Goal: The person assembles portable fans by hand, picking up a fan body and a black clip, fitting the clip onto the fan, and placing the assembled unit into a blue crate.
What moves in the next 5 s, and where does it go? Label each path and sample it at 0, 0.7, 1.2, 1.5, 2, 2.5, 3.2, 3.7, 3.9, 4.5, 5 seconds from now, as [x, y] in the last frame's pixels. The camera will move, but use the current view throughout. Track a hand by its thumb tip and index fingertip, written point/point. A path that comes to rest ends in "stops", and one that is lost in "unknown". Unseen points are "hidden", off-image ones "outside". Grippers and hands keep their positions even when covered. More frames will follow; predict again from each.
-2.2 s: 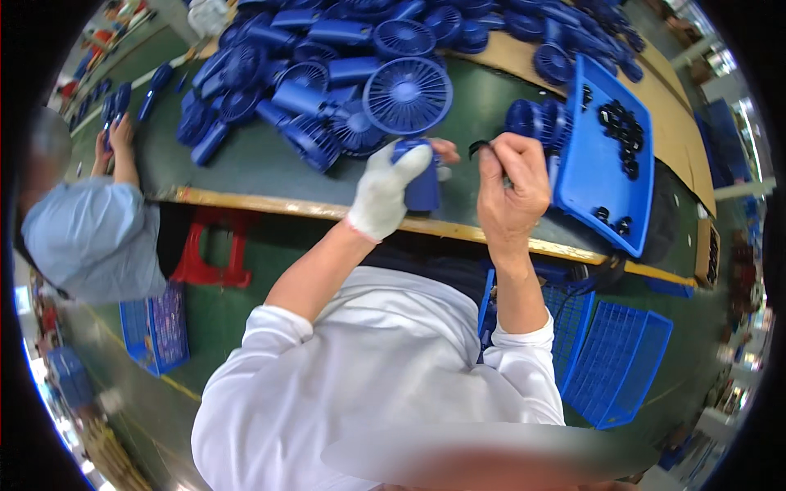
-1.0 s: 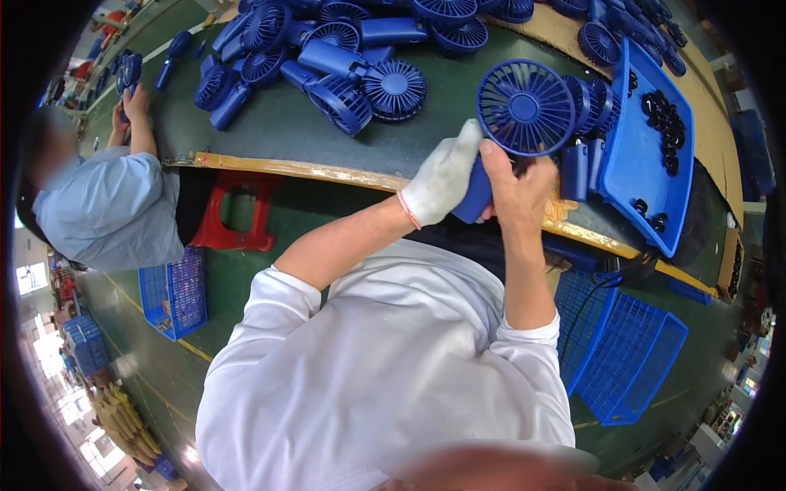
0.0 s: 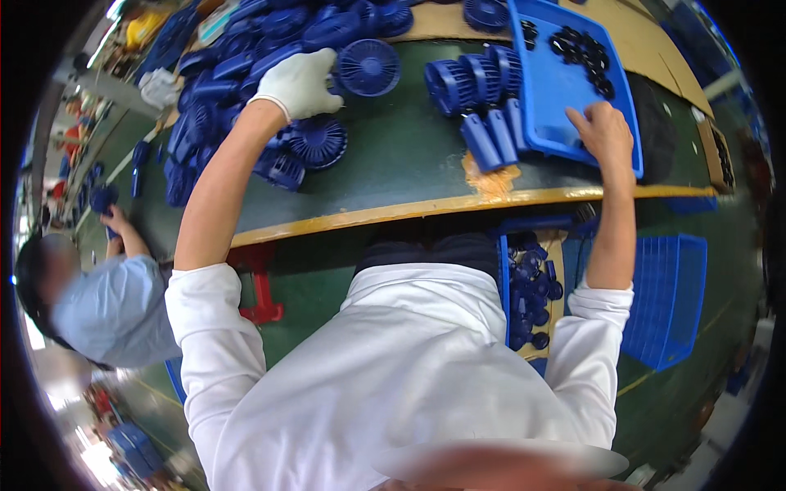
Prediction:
blue portable fan: [488, 98] [488, 98] [488, 98] [488, 98] [488, 98] [488, 98] [488, 98] [544, 243] [554, 287] [543, 294] hidden
blue portable fan: [461, 104] [461, 104] [461, 104] [461, 104] [461, 104] [461, 104] [459, 102] [516, 243] [539, 282] [525, 295] hidden
blue portable fan: [346, 71] [394, 188] [341, 146] [355, 133] [384, 145] [430, 158] [439, 132] [494, 275] [524, 290] [513, 303] hidden
blue portable fan: [338, 83] [338, 83] [338, 83] [338, 83] [338, 83] [338, 83] [338, 83] [394, 86] [391, 85] [431, 113] [443, 135]
black plastic clip: hidden [571, 115] [435, 164] [399, 183] [386, 183] hidden hidden hidden hidden hidden hidden
left hand: [334, 98]/[323, 73] [390, 211]/[371, 183] [353, 170]/[367, 167] [354, 164]/[392, 167] [404, 179]/[397, 175] [400, 169]/[409, 156] [397, 110]/[396, 96] [407, 106]/[397, 92] [410, 111]/[392, 89] [438, 135]/[428, 100] [442, 144]/[430, 120]
right hand: [565, 114]/[584, 120] [558, 124]/[568, 98] [437, 187]/[446, 147] [398, 203]/[402, 168] [414, 173]/[403, 180] [403, 182]/[417, 144] [442, 157]/[458, 142] [491, 292]/[506, 285] [514, 307]/[526, 302] [502, 312]/[504, 318] [537, 230]/[541, 230]

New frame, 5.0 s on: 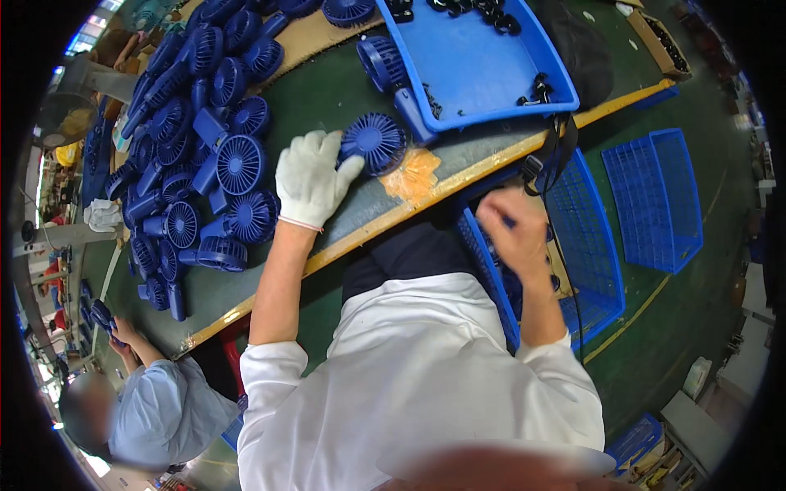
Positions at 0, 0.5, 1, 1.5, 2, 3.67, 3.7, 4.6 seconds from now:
blue portable fan: [356, 150] [362, 186] [364, 201] [362, 196] [277, 173] [362, 95] [370, 90] [375, 90]
blue portable fan: [230, 151] [230, 151] [230, 151] [230, 151] [230, 151] [230, 151] [230, 151] [353, 215]
black plastic clip: hidden hidden hidden [475, 27] [364, 149] hidden hidden hidden
black plastic clip: hidden hidden hidden [433, 58] [433, 58] [433, 58] [433, 58] [462, 45]
left hand: [358, 160]/[337, 141] [372, 211]/[343, 178] [374, 211]/[342, 205] [376, 207]/[347, 200] [305, 186]/[323, 181] [213, 141]/[231, 116] [213, 137]/[233, 113] [357, 231]/[329, 212]
right hand: [485, 207]/[489, 205] [528, 94]/[534, 79] [485, 41]/[489, 32] [473, 36]/[469, 15] [369, 165]/[364, 146] [370, 115]/[386, 109] [374, 110]/[388, 105] [461, 55]/[445, 44]

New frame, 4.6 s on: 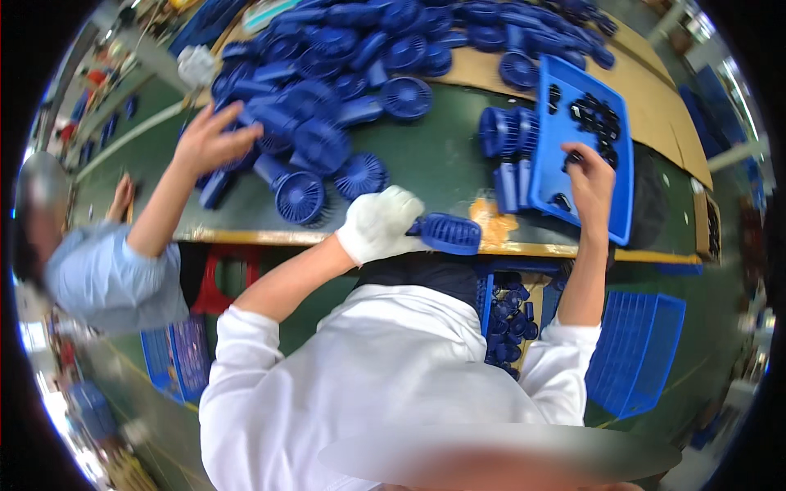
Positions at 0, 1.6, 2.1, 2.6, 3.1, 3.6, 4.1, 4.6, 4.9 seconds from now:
blue portable fan: [430, 230] [447, 194] [474, 159] stops
blue portable fan: hidden [282, 135] [351, 100] [434, 70] [429, 238] [409, 200] [393, 198] [394, 198] [401, 201]
black plastic clip: [560, 201] [560, 201] [560, 201] [560, 201] [574, 184] [504, 224] [399, 231] [397, 224] hidden
left hand: [424, 243]/[413, 216] [426, 204]/[439, 225] [403, 133]/[384, 120] [444, 96]/[421, 77] [413, 254]/[408, 230] [407, 222]/[397, 228] [420, 234]/[416, 217] [423, 227]/[417, 215] [404, 200]/[424, 230]
right hand: [567, 164]/[562, 149] [434, 206]/[426, 198] [469, 174]/[478, 177] [567, 196]/[573, 189] [570, 189]/[568, 174] [495, 236]/[507, 218] [414, 235]/[417, 244] [448, 204]/[415, 196] [432, 202]/[410, 207]

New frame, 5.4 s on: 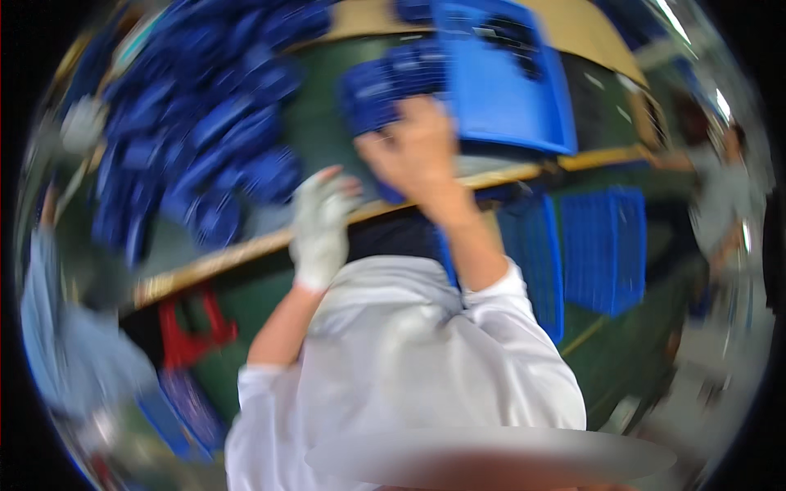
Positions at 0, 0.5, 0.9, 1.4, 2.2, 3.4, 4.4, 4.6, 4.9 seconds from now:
blue portable fan: [405, 83] [405, 83] [439, 147] [500, 261] hidden hidden hidden hidden hidden
blue portable fan: [384, 95] [371, 104] [402, 167] [484, 263] hidden hidden hidden hidden hidden
blue portable fan: [371, 114] [360, 128] [399, 202] [470, 268] hidden hidden hidden hidden hidden
blue portable fan: [246, 137] [246, 137] [246, 137] [246, 137] [250, 133] [357, 181] [409, 190] [400, 173] [332, 151]
black plastic clip: hidden hidden hidden hidden hidden hidden [547, 92] [518, 127] [451, 183]
left hand: [334, 195]/[333, 172] [343, 202]/[334, 179] [345, 201]/[339, 186] [307, 194]/[293, 171] [265, 146]/[234, 123] [352, 211]/[333, 173] [407, 207]/[380, 192] [407, 197]/[373, 191] [364, 186]/[365, 168]
right hand: [365, 148]/[381, 135] [361, 162]/[374, 142] [402, 222]/[414, 206] [463, 288]/[473, 280] [492, 141]/[496, 142] [517, 63]/[515, 46] [535, 91]/[538, 87] [506, 141]/[513, 124] [445, 196]/[450, 184]

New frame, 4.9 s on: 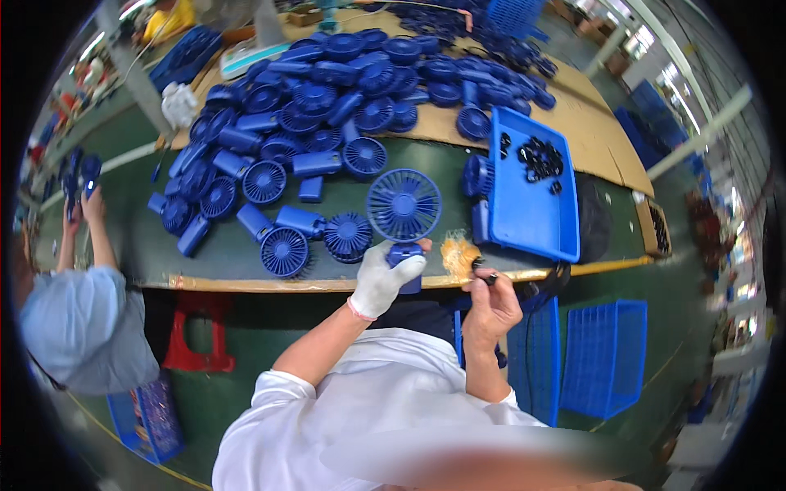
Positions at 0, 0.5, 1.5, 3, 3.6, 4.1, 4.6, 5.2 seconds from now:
blue portable fan: [404, 226] [470, 276] [426, 273] [467, 205] stops
blue portable fan: [332, 231] [332, 231] [332, 231] [381, 243] [385, 240] [389, 265] [393, 264] [375, 237]
black plastic clip: [484, 271] [451, 304] hidden hidden hidden hidden hidden hidden
black plastic clip: hidden hidden hidden hidden hidden hidden [565, 161] [459, 238]
left hand: [422, 259]/[423, 246] [468, 321]/[461, 291] [395, 280]/[412, 293] [379, 251]/[381, 219] [386, 258]/[372, 234] [392, 282]/[381, 254] [388, 280]/[381, 256] [380, 249]/[359, 254]
right hand: [477, 281]/[483, 272] [453, 310]/[458, 307] [408, 289]/[414, 264] [517, 168]/[527, 166] [524, 173]/[523, 171] [530, 164]/[529, 160] [558, 159]/[570, 153] [453, 256]/[463, 233]

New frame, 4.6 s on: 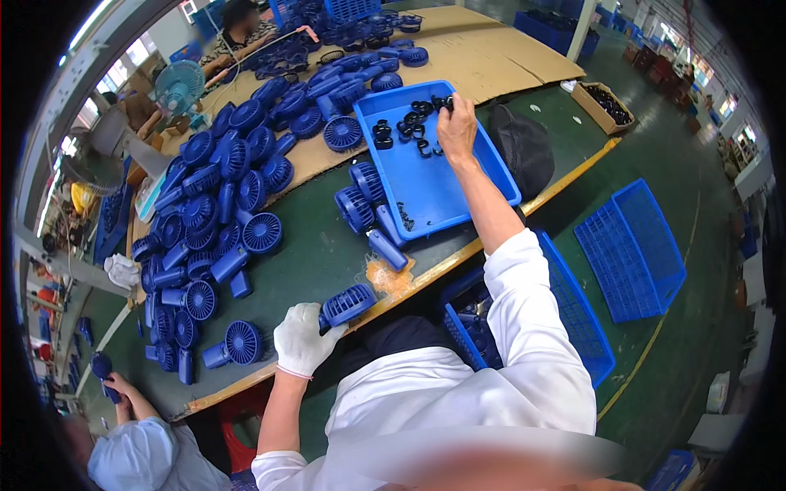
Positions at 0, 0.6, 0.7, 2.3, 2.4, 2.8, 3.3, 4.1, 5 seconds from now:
blue portable fan: [334, 312] [303, 299] [288, 298] [326, 316] [343, 304] [342, 301] [340, 232] [345, 240] [345, 240]
blue portable fan: hidden hidden hidden [266, 288] [266, 288] [266, 288] [268, 281] [306, 293] [317, 307]
black plastic clip: [448, 104] [359, 265] [356, 274] hidden hidden hidden hidden hidden hidden
left hand: [338, 328]/[317, 312] [313, 307]/[299, 320] [295, 306]/[298, 315] [338, 338]/[333, 337] [324, 324]/[344, 319] [312, 310]/[352, 324] [294, 291]/[267, 278] [321, 307]/[294, 302] [326, 322]/[304, 317]
right hand: [440, 108]/[447, 93] [362, 285]/[360, 258] [360, 297]/[357, 269] [336, 325]/[330, 333] [349, 301]/[355, 329] [331, 324]/[329, 311] [345, 253]/[361, 242] [439, 154]/[435, 149] [441, 150]/[441, 143]

